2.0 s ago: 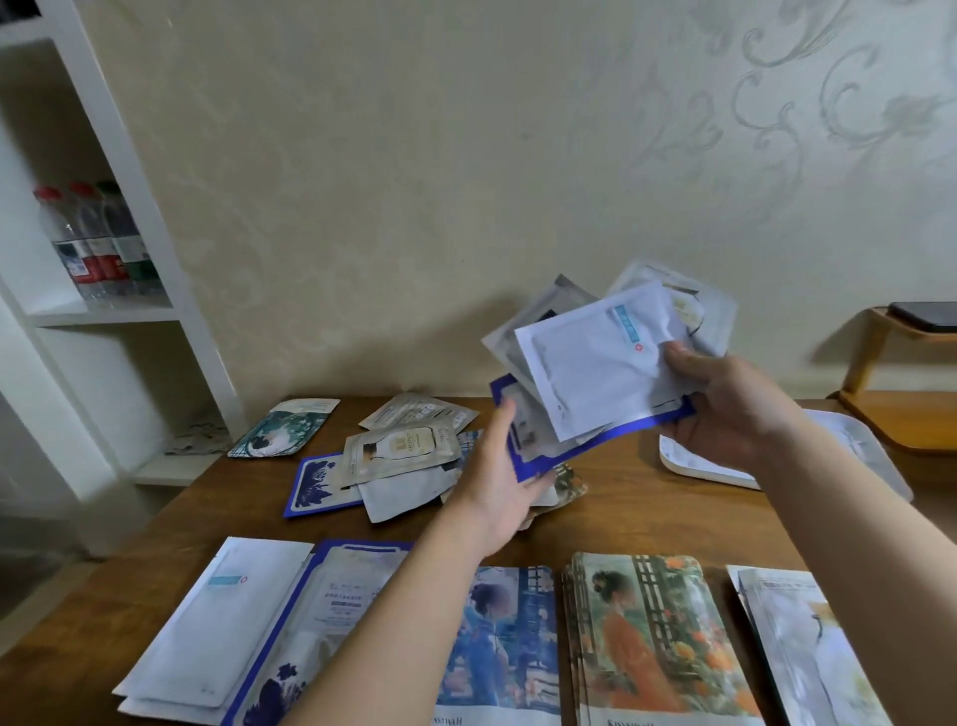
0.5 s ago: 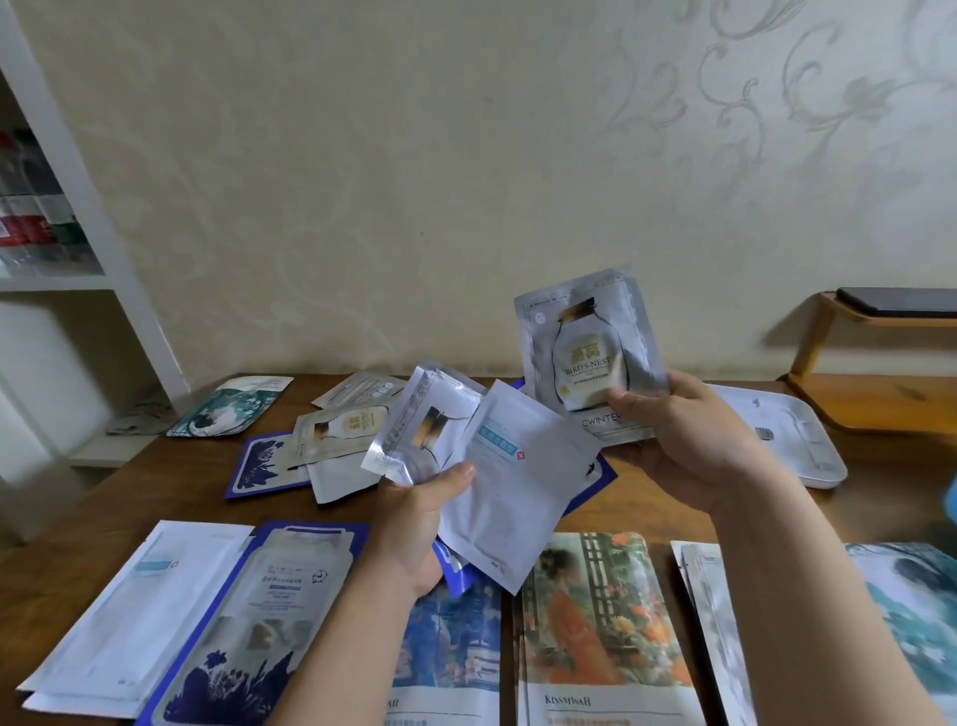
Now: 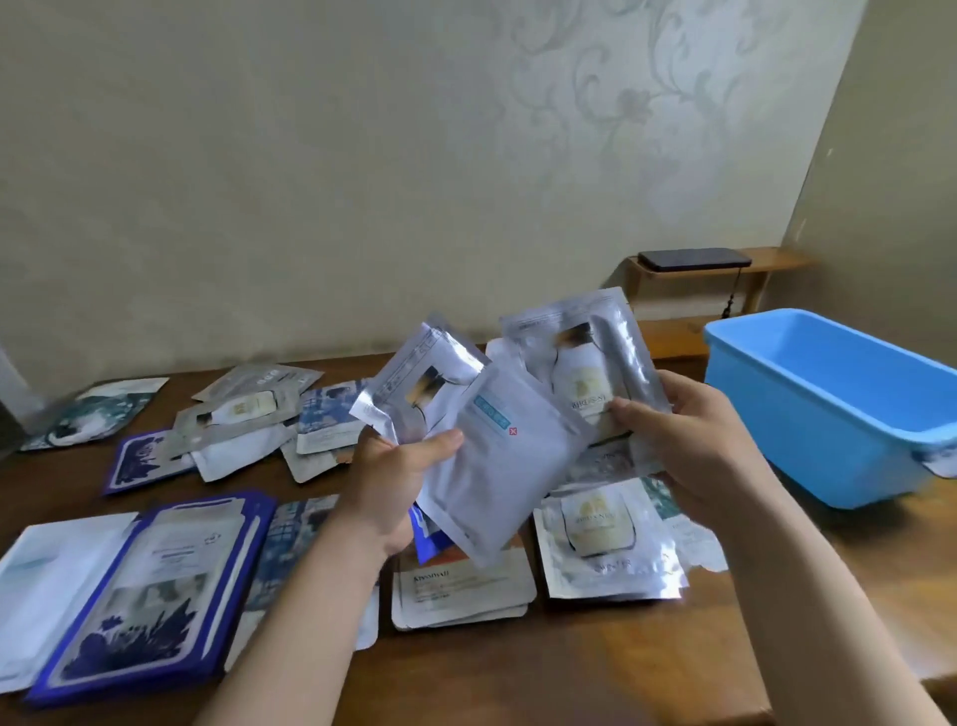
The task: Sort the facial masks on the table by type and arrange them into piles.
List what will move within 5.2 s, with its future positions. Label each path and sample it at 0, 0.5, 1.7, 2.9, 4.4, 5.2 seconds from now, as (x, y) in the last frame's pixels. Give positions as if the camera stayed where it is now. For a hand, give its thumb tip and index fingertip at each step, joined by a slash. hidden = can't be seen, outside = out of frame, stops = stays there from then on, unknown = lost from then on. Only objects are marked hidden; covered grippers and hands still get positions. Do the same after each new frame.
silver mask packet with bottle picture: (583, 383) (624, 522) (632, 551) (632, 551) hidden hidden
silver mask packet with bottle picture: (423, 389) (351, 415) (432, 444) (585, 431) (581, 502) (588, 529)
white mask packet with teal label: (501, 457) (451, 468) (518, 542) (470, 589) (474, 543) (510, 520)
blue-bordered floral mask packet: (431, 531) (416, 541) (577, 529) (409, 562) (422, 543) (431, 528)
left hand: (460, 438)/(463, 420) (408, 451)/(394, 428) (470, 497)/(465, 483) (435, 540)/(431, 486) (427, 499)/(406, 460) (452, 486)/(425, 443)
right hand: (607, 400)/(603, 385) (620, 504)/(623, 492) (623, 429)/(612, 407) (611, 372)/(606, 370) (534, 498)/(539, 444) (565, 453)/(575, 423)

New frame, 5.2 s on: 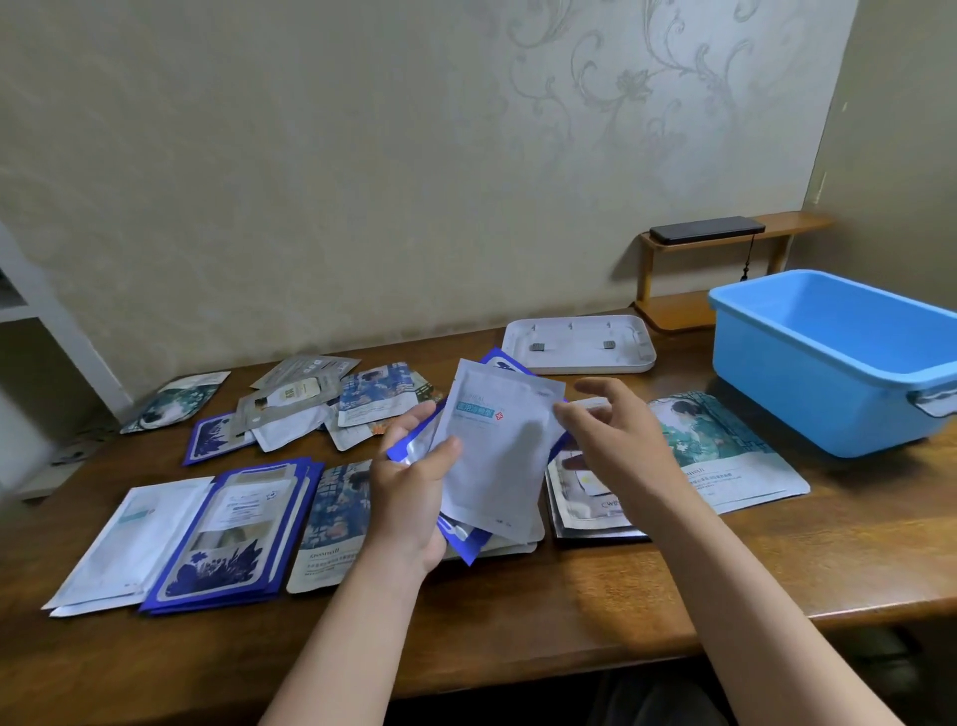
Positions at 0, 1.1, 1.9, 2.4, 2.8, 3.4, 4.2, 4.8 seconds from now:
white mask packet with teal label: (496, 446) (330, 475) (68, 529) (69, 552) (33, 563) stops
blue-bordered floral mask packet: (446, 472) (289, 459) outside outside (36, 552) (246, 477) (278, 451) (287, 458)
left hand: (462, 437)/(438, 401) (301, 477)/(260, 429) outside outside outside (150, 490)/(166, 449) (256, 441)/(239, 416) (185, 458)/(171, 441)
right hand: (559, 404)/(571, 380) (351, 483)/(369, 462) (136, 502)/(142, 497) (140, 530)/(163, 512) (138, 452)/(124, 479) (278, 419)/(284, 410) (292, 462)/(299, 450) (288, 467)/(297, 451)

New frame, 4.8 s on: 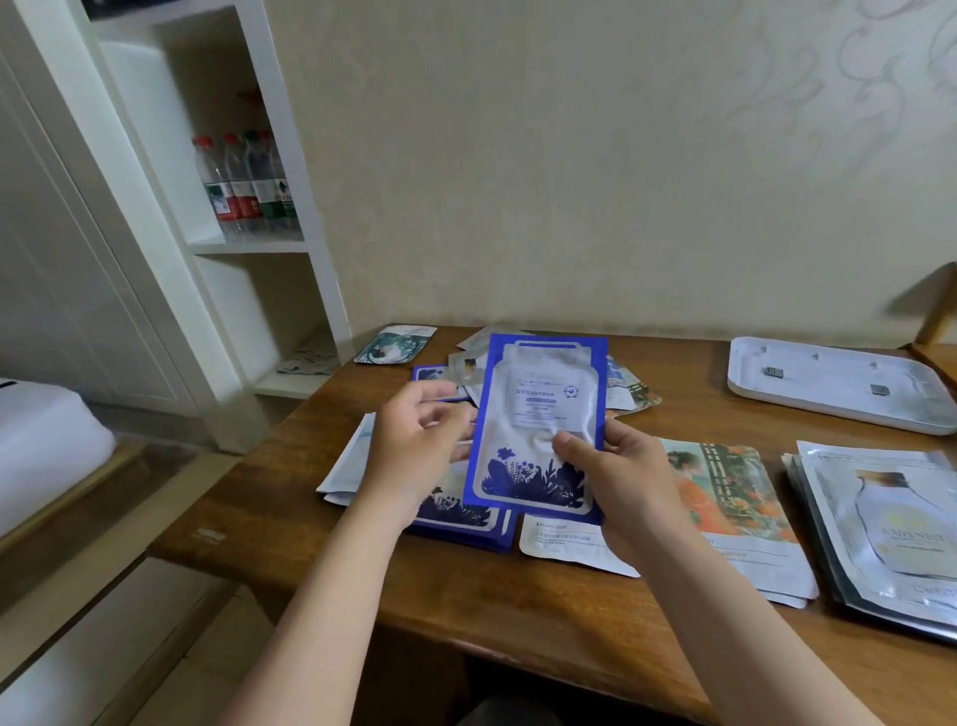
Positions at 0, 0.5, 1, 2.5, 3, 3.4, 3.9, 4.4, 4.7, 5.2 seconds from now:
blue-bordered floral mask packet: (540, 427) (474, 461) (469, 471) stops
blue mask packet with woman illustration: (618, 385) (618, 385) (618, 385) (618, 385) (618, 385) (588, 381) (585, 459) (581, 475) (575, 486) (580, 496)
left hand: (466, 403)/(456, 385) (408, 447)/(426, 439) (487, 461)/(493, 442) (524, 459)/(514, 421) (526, 459)/(514, 421) (523, 459)/(512, 419) (518, 460)/(513, 425) (528, 458)/(513, 422) (533, 461)/(513, 421) (538, 473)/(513, 418)
right hand: (553, 436)/(556, 423) (474, 460)/(495, 451) (510, 480)/(507, 487) (531, 465)/(546, 434) (575, 415)/(574, 389) (578, 420)/(573, 393) (548, 463)/(548, 456) (551, 488)/(563, 445) (540, 504)/(552, 461) (645, 395)/(653, 397)

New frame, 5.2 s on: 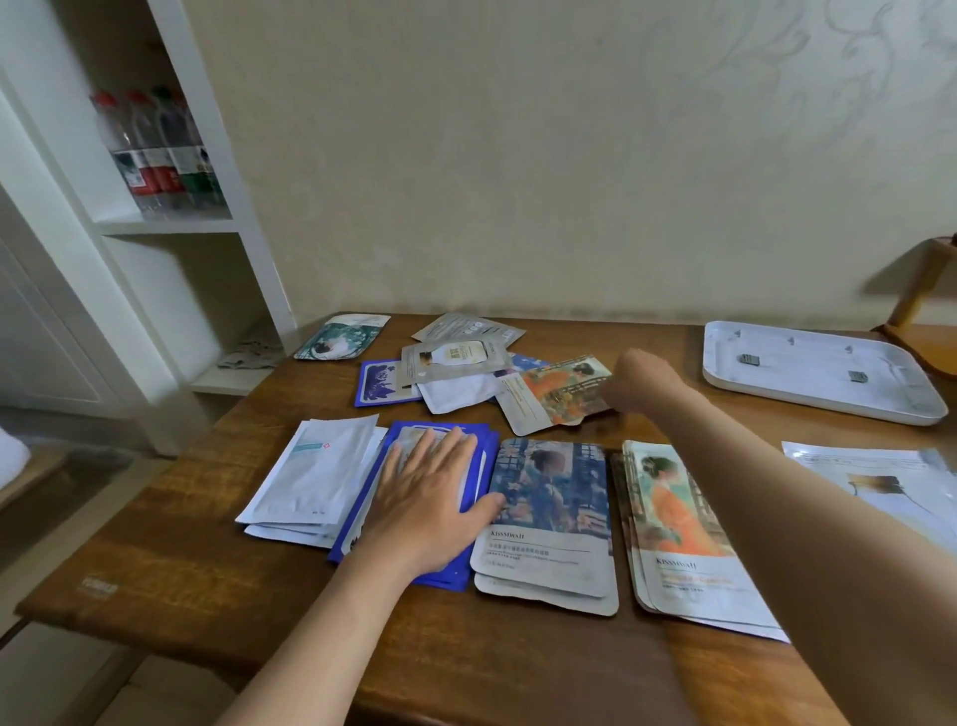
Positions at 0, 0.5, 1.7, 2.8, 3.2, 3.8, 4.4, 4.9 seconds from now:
orange and green illustrated mask packet: (556, 394) (557, 392) (700, 516) stops
blue mask packet with woman illustration: (523, 364) (523, 364) (523, 364) (523, 364) (539, 389) (518, 441) (544, 493) (545, 518)
left hand: (499, 488)/(471, 423) (495, 488)/(469, 426) (496, 485)/(470, 426) (498, 488)/(471, 427) (494, 487)/(469, 425) (464, 462)/(467, 427) (504, 485)/(470, 427) (492, 481)/(471, 427)
right hand: (617, 392)/(626, 394) (614, 376)/(614, 380) (669, 418)/(681, 405) (611, 424)/(593, 398) (587, 412)/(579, 394) (520, 455)/(520, 432) (497, 522)/(515, 501) (504, 490)/(516, 440)

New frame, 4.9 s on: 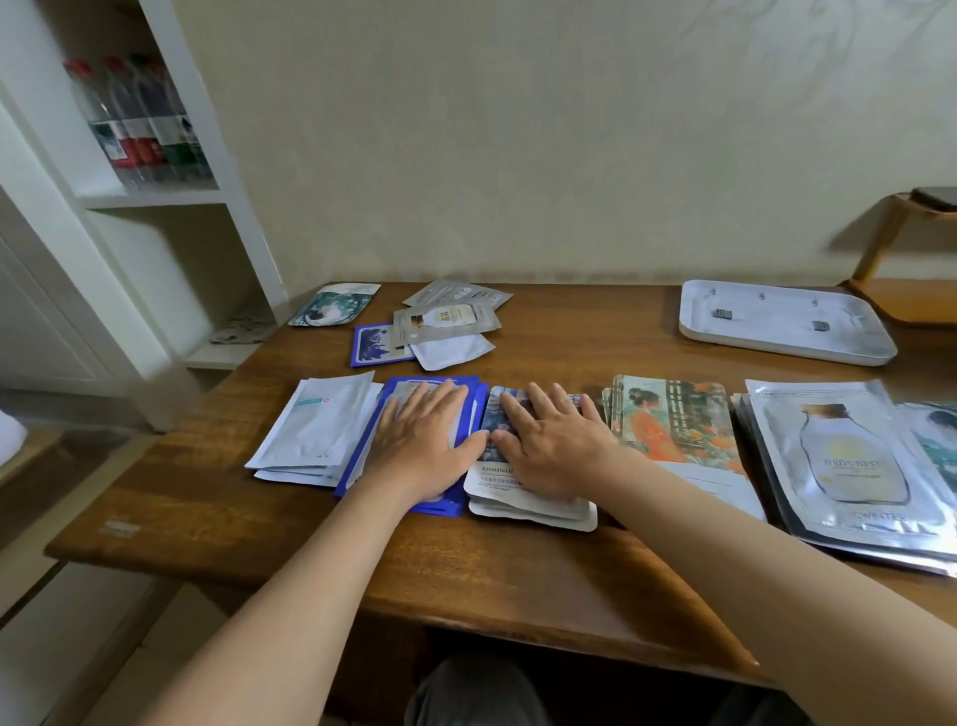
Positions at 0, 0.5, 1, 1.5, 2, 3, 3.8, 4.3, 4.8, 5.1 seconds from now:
white mask packet with teal label: (452, 350) (452, 350) (452, 350) (445, 348) (469, 298) (405, 322) (331, 417) (346, 420) (300, 417) (300, 417)
left hand: (483, 425)/(463, 379) (485, 425)/(463, 378) (486, 424)/(463, 378) (442, 392)/(437, 411) (393, 338)/(384, 320) (396, 339)/(395, 317) (254, 422)/(258, 430) (305, 402)/(293, 404) (379, 313)/(378, 311) (397, 319)/(387, 313)
right hand: (494, 431)/(505, 389) (491, 431)/(504, 394) (490, 365)/(491, 342) (481, 348)/(473, 339) (496, 229)/(488, 235) (457, 291)/(463, 267) (357, 373)/(364, 371) (370, 366)/(371, 370) (487, 317)/(486, 315) (499, 317)/(501, 313)

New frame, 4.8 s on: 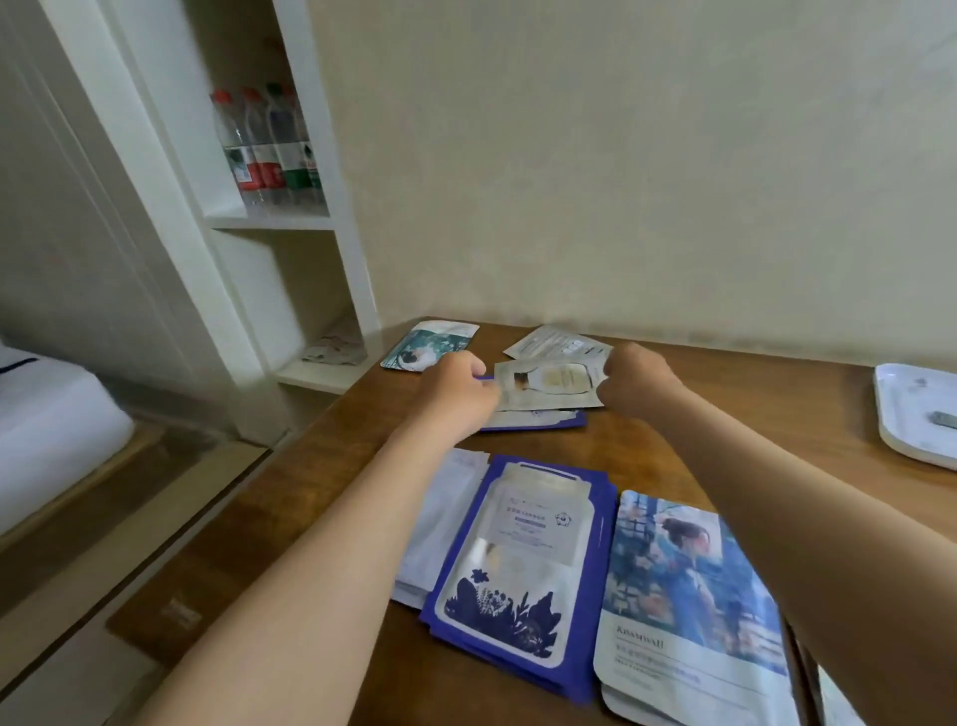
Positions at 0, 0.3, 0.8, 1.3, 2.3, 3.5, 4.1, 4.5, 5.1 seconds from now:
silver mask packet with bottle picture: (550, 382) (561, 375) (595, 340) (889, 339) outside hidden hidden hidden outside
silver mask packet with bottle picture: (561, 349) (561, 349) (561, 349) (561, 349) (561, 349) (567, 347) (588, 316) (615, 276) outside
left hand: (489, 378)/(488, 375) (503, 379)/(491, 367) (537, 362)/(528, 360) (778, 365)/(778, 344) outside (561, 380)/(562, 367) (550, 345)/(548, 358) (587, 297)/(591, 284) outside
right hand: (613, 390)/(611, 386) (623, 386)/(624, 380) (636, 361)/(632, 356) (886, 402)/(875, 409) outside (605, 381)/(600, 367) (642, 301)/(629, 310) (690, 298)/(685, 303) outside

